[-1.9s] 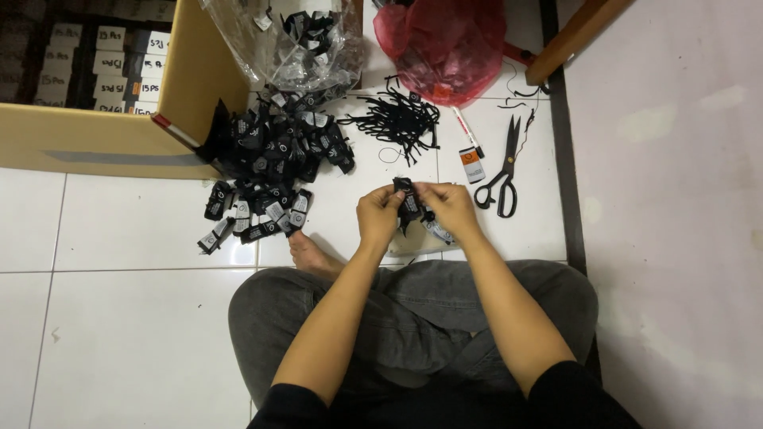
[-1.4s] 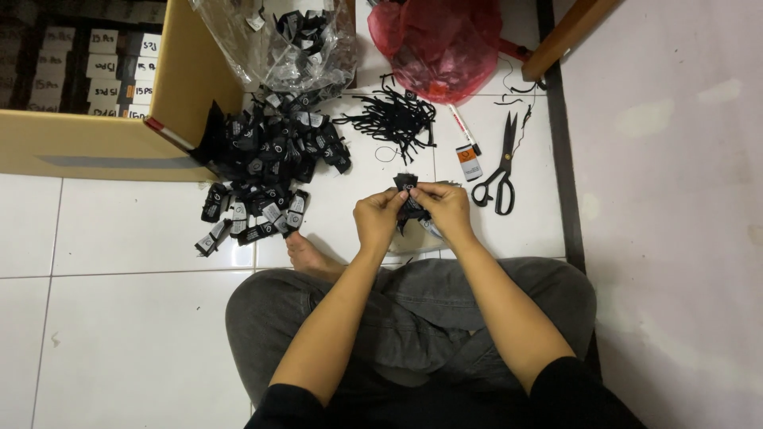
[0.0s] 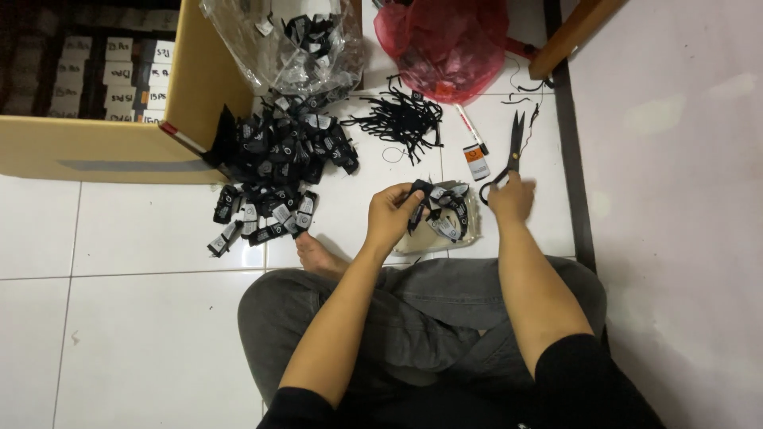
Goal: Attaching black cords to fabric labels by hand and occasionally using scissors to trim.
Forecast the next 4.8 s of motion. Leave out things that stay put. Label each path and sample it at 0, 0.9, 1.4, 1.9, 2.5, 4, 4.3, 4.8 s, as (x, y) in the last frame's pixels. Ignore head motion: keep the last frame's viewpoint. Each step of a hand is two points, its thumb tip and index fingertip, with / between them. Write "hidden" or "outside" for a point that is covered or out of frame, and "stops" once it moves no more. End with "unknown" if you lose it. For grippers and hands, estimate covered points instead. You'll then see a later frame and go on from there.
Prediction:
black scissors: (511, 168) (434, 198) (425, 209) stops
bundle of black fabric labels: (417, 204) (372, 200) stops
left hand: (423, 194)/(423, 189) (383, 192)/(384, 185) (372, 186)/(372, 178) (374, 184)/(374, 178) (372, 183)/(372, 177) (371, 183)/(371, 177) (376, 184)/(376, 178) (381, 188)/(380, 182)
right hand: (493, 187)/(510, 176) (475, 262)/(441, 197) (462, 258)/(428, 211) (457, 247)/(427, 212) (445, 244)/(426, 215) (457, 246)/(427, 214) (446, 245)/(427, 216) (457, 245)/(428, 216)

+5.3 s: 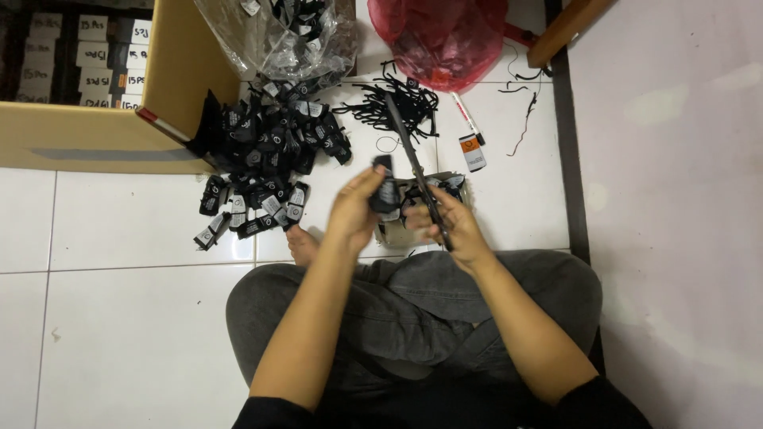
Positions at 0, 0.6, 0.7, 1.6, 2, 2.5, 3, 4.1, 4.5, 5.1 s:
black scissors: (418, 174) (439, 170) (436, 169) (497, 168) stops
bundle of black fabric labels: (383, 184) (413, 194) (412, 194) (368, 174) (401, 188) (409, 182) (406, 182) (403, 184) (404, 183) (411, 179)
left hand: (383, 168)/(386, 167) (412, 181)/(413, 179) (409, 180)/(410, 177) (362, 163)/(366, 157) (395, 178)/(403, 175) (395, 173)/(403, 163) (404, 180)/(404, 178) (397, 176)/(399, 173) (394, 174)/(395, 167) (408, 181)/(399, 177)
right hand: (431, 230)/(423, 184) (419, 208)/(435, 175) (420, 208)/(434, 177) (498, 203)/(509, 177) (408, 186)/(409, 172) (416, 179)/(416, 173) (417, 181)/(413, 176) (414, 186)/(408, 168) (415, 184)/(411, 166) (419, 179)/(420, 167)

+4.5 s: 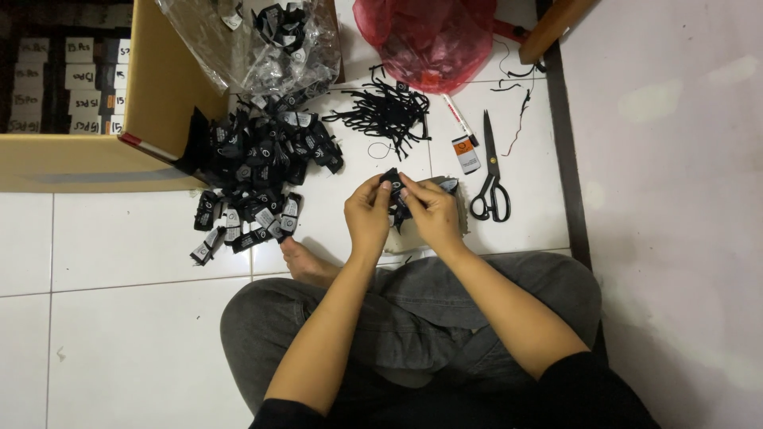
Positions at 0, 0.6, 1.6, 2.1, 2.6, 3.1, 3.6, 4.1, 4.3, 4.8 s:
bundle of black fabric labels: (395, 193) (402, 189) (404, 189) (417, 195) (401, 190) (408, 190) (405, 189) (418, 194) (403, 187) (364, 165)
left hand: (385, 184)/(386, 176) (399, 191)/(391, 186) (404, 191)/(402, 189) (412, 198)/(406, 193) (400, 195)/(395, 190) (405, 195)/(401, 193) (407, 196)/(402, 192) (420, 205)/(412, 199) (407, 195)/(401, 191) (366, 173)/(361, 171)
right hand: (406, 194)/(401, 176) (409, 189)/(410, 176) (408, 186)/(409, 175) (413, 177)/(411, 174) (412, 191)/(405, 176) (408, 189)/(404, 182) (411, 187)/(409, 182) (417, 178)/(416, 177) (423, 169)/(428, 154) (393, 138)/(399, 131)

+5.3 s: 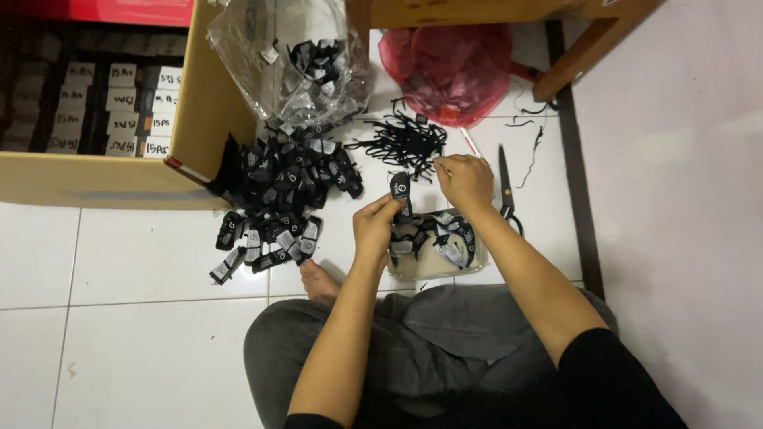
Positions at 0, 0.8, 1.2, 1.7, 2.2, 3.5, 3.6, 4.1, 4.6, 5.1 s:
bundle of black fabric labels: (402, 195) (426, 215) (431, 224) (440, 231) (435, 239) (437, 234) (437, 234) (428, 233) stops
short black cord: (432, 166) (435, 217) (432, 224) (439, 229) (436, 225) (430, 224) (431, 225) (421, 222) (419, 224) (425, 222)
left hand: (404, 200)/(400, 194) (425, 218)/(423, 211) (429, 232)/(424, 225) (447, 244)/(444, 232) (441, 232)/(436, 207) (429, 236)/(426, 230) (429, 236)/(428, 231) (416, 229)/(420, 231) (419, 230)/(420, 234) (422, 229)/(424, 226)
right hand: (438, 166)/(435, 163) (446, 219)/(441, 215) (450, 227)/(443, 230) (440, 228)/(440, 227) (439, 225)/(439, 222) (435, 218)/(435, 213) (433, 217)/(432, 214) (424, 227)/(427, 209) (424, 227)/(421, 220) (430, 221)/(428, 218)

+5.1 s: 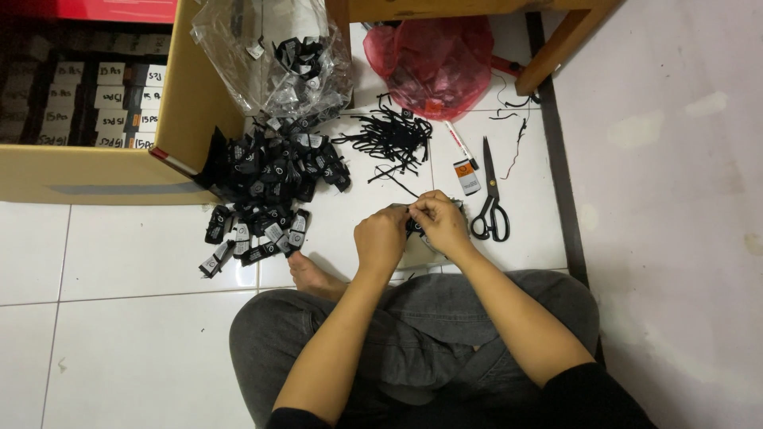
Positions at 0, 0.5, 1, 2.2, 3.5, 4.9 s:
bundle of black fabric labels: (411, 223) (409, 219) (406, 218) (404, 208) (407, 219) (409, 221)
right hand: (413, 211)/(411, 208) (416, 205)/(413, 199) (411, 208)/(411, 201) (431, 195)/(426, 191) (413, 218)/(405, 218) (417, 210)/(408, 197)

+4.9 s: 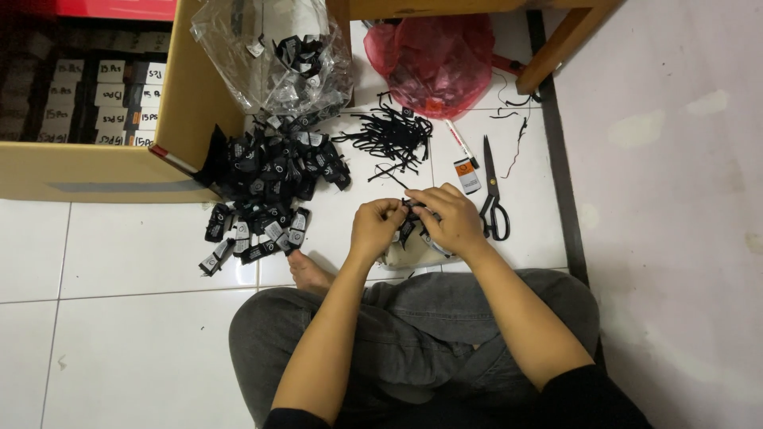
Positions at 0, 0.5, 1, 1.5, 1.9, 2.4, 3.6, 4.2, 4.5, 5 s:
bundle of black fabric labels: (409, 218) (408, 221) (405, 222) (405, 221) (404, 215) (404, 199) (404, 203) (406, 205) (408, 209) (408, 201)
left hand: (404, 211)/(405, 207) (409, 217)/(408, 213) (399, 220)/(398, 215) (403, 209)/(405, 209) (408, 211)/(407, 208) (408, 204)/(404, 202) (399, 206)/(397, 204) (400, 206)/(396, 203) (402, 210)/(399, 208) (407, 202)/(395, 193)
right hand: (417, 207)/(407, 193) (415, 214)/(412, 203) (410, 214)/(406, 210) (412, 208)/(412, 206) (416, 205)/(413, 204) (415, 204)/(415, 204) (419, 207)/(418, 206) (412, 207)/(411, 205) (415, 209)/(415, 213) (411, 205)/(424, 173)

